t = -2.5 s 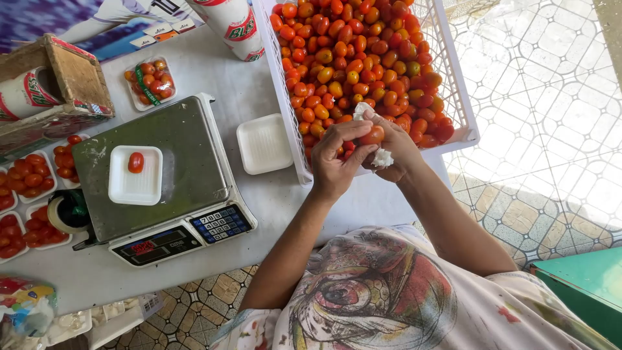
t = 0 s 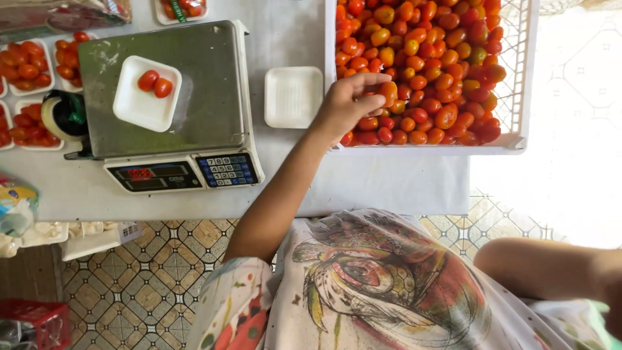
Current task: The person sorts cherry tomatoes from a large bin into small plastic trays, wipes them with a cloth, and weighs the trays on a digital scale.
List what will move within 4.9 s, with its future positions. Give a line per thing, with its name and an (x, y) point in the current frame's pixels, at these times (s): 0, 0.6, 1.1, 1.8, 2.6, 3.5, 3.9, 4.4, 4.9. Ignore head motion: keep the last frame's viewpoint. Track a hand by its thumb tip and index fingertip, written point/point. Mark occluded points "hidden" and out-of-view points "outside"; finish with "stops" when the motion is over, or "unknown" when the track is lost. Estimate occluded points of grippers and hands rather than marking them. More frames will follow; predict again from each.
crumpled white cloth: hidden (403, 126) (410, 133) (457, 105) (525, 111) (391, 112) (405, 100) (406, 111) (411, 106)
orange-red cherry tomato: (387, 93) (387, 108) (386, 124) (377, 96) hidden hidden hidden hidden hidden
oval red cherry tomato: hidden hidden hidden hidden (393, 99) (397, 115) (399, 123) stops
left hand: (383, 102)/(388, 79) (399, 139)/(394, 108) (394, 139)/(391, 111) (386, 108)/(381, 87) (395, 113)/(387, 99) (392, 124)/(392, 117) (404, 137)/(401, 112) (405, 137)/(398, 114) (403, 135)/(397, 109)

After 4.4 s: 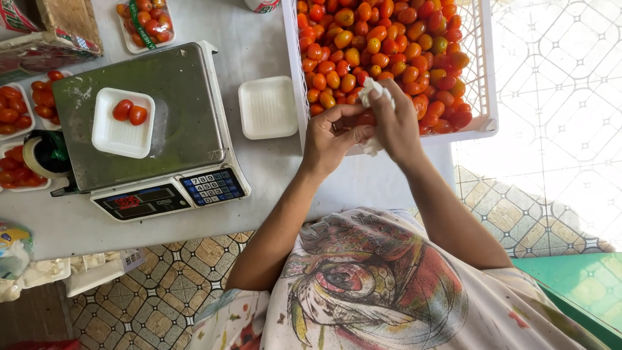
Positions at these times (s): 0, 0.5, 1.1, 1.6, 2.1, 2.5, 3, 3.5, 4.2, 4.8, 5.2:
crumpled white cloth: (373, 102) (378, 97) (373, 110) (369, 110) (391, 156) (380, 149) (414, 117) (432, 98) (365, 103) (390, 107) (380, 87)
oval red cherry tomato: (364, 119) (366, 117) (357, 118) (353, 123) (364, 139) (243, 116) (130, 127) (120, 132) stops
round red cherry tomato: hidden hidden hidden hidden hidden hidden hidden hidden (347, 110) (357, 105) (361, 109)
left hand: (377, 128)/(367, 107) (374, 126)/(364, 102) (366, 129)/(357, 105) (360, 132)/(351, 98) (375, 146)/(370, 125) (268, 107)/(254, 94) (124, 122)/(120, 123) (337, 125)/(336, 114) (354, 115)/(353, 96) (358, 116)/(354, 91) (373, 115)/(365, 97)
right hand: (373, 92)/(364, 96) (374, 85)/(366, 96) (372, 98)/(364, 105) (363, 104)/(361, 108) (366, 111)/(365, 139) (374, 133)/(365, 147) (416, 98)/(396, 110) (442, 82)/(426, 78) (367, 97)/(365, 91) (388, 80)/(376, 85) (374, 92)/(380, 76)

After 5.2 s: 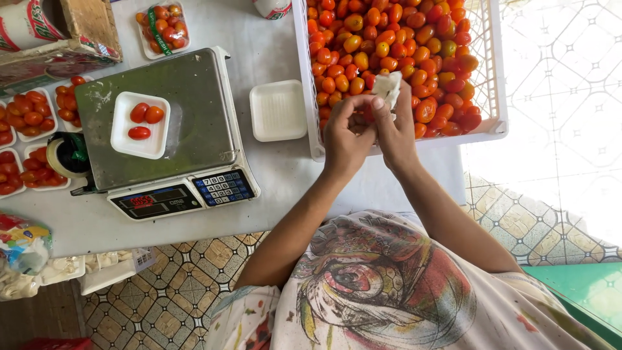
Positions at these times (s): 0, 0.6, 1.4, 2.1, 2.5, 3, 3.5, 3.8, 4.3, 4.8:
crumpled white cloth: (387, 90) (391, 107) (388, 115) (387, 103) (383, 117) (379, 131) (388, 112) (390, 116) (403, 111) (386, 119)
round red cherry tomato: (368, 112) (365, 109) (363, 121) (366, 124) (367, 121) (367, 117) (366, 118) (365, 120) (359, 125) (360, 134)
left hand: (380, 118)/(372, 100) (378, 121)/(371, 101) (376, 131)/(366, 105) (368, 133)/(366, 109) (372, 130)/(363, 113) (369, 130)/(362, 111) (365, 133)/(355, 118) (363, 130)/(359, 109) (353, 131)/(355, 110) (371, 149)/(363, 122)
right hand: (381, 95)/(387, 79) (389, 99)/(384, 99) (374, 109)/(374, 107) (382, 100)/(375, 101) (369, 115)/(372, 113) (381, 106)/(359, 124) (364, 119)/(372, 114) (364, 128)/(372, 115) (384, 111)/(380, 109) (366, 116)/(370, 121)

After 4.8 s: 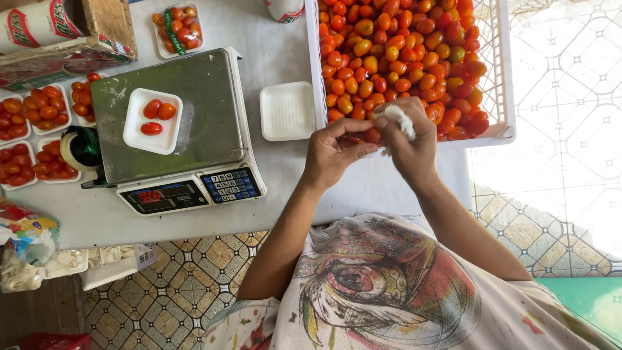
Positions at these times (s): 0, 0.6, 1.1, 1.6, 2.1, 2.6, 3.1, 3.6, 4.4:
crumpled white cloth: (397, 121) (399, 120) (426, 117) (451, 111) (446, 113) (390, 121) (384, 115) (388, 115) (385, 120)
round red cherry tomato: (371, 134) (308, 123) (166, 128) stops
small orange-red cherry tomato: hidden hidden hidden hidden (359, 94) hidden hidden hidden (378, 126)
left hand: (380, 150)/(373, 123) (317, 129)/(312, 106) (170, 130)/(161, 117) (314, 104)/(318, 89) (358, 105)/(359, 86) (383, 136)/(377, 121) (374, 131)/(366, 123) (372, 137)/(369, 125) (381, 133)/(376, 115)
right hand: (376, 117)/(380, 123) (381, 123)/(385, 120) (409, 114)/(408, 111) (434, 103)/(437, 106) (430, 106)/(430, 107) (381, 117)/(379, 112) (371, 113)/(373, 117) (373, 115)/(376, 119) (380, 107)/(376, 119)

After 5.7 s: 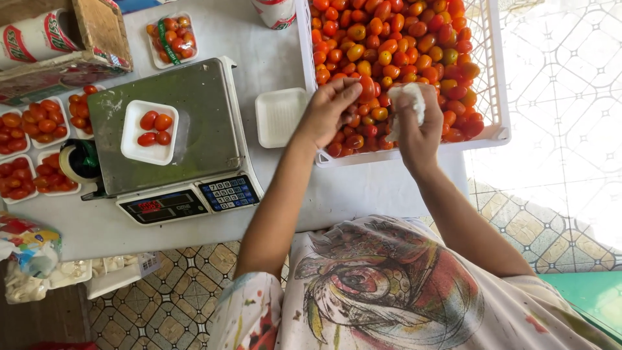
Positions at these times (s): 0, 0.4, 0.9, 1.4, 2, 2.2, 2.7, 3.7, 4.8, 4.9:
crumpled white cloth: (408, 103) (390, 86) (394, 100) (395, 101) (389, 110) (399, 99) (392, 106) (384, 117) (377, 122) (377, 119)
small orange-red cherry tomato: hidden (349, 127) (352, 130) (347, 134) (349, 141) (349, 142) (346, 148) hidden (321, 150) (323, 152)
large orange-red cherry tomato: (365, 89) (377, 111) (383, 114) (375, 118) (365, 126) (373, 123) (377, 131) hidden (352, 127) (350, 129)
left hand: (361, 88)/(364, 84) (378, 116)/(375, 100) (383, 122)/(382, 98) (379, 128)/(374, 106) (370, 131)/(368, 110) (378, 133)/(373, 111) (379, 142)/(373, 118) (366, 129)/(362, 116) (349, 139)/(350, 115) (350, 138)/(349, 113)
right hand: (397, 100)/(394, 104) (377, 87)/(377, 96) (389, 89)/(385, 94) (386, 99)/(384, 98) (371, 109)/(376, 107) (382, 94)/(379, 99) (381, 105)/(377, 110) (370, 115)/(368, 110) (371, 115)/(359, 124) (368, 115)/(360, 117)

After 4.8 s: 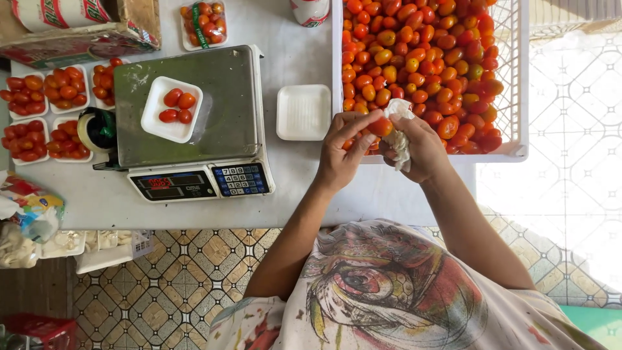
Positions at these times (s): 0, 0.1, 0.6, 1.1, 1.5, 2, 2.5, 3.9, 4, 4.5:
crumpled white cloth: (399, 126) (400, 123) (400, 121) (386, 132) (398, 139) (416, 138) (408, 146) (468, 127) (470, 121) (406, 124)
small orange-red cherry tomato: (348, 144) (349, 146) (347, 145) (347, 147) (337, 158) hidden hidden (166, 109) stops
large orange-red cherry tomato: (380, 125) (378, 127) (375, 133) (374, 133) (373, 134) (176, 92) (161, 93) (166, 96) stops
left hand: (374, 138)/(379, 114) (375, 137)/(378, 112) (385, 147)/(374, 123) (373, 140)/(369, 126) (375, 140)/(364, 122) (192, 95)/(178, 92) (163, 99)/(157, 88) (392, 103)/(387, 97) (392, 105)/(391, 95) (401, 120)/(402, 98)
right hand: (394, 119)/(381, 127) (392, 118)/(384, 120) (389, 121)/(387, 120) (374, 130)/(376, 123) (387, 121)/(382, 133) (405, 130)/(408, 135) (399, 142)/(401, 147) (477, 114)/(463, 110) (486, 108)/(461, 108) (408, 114)/(405, 103)

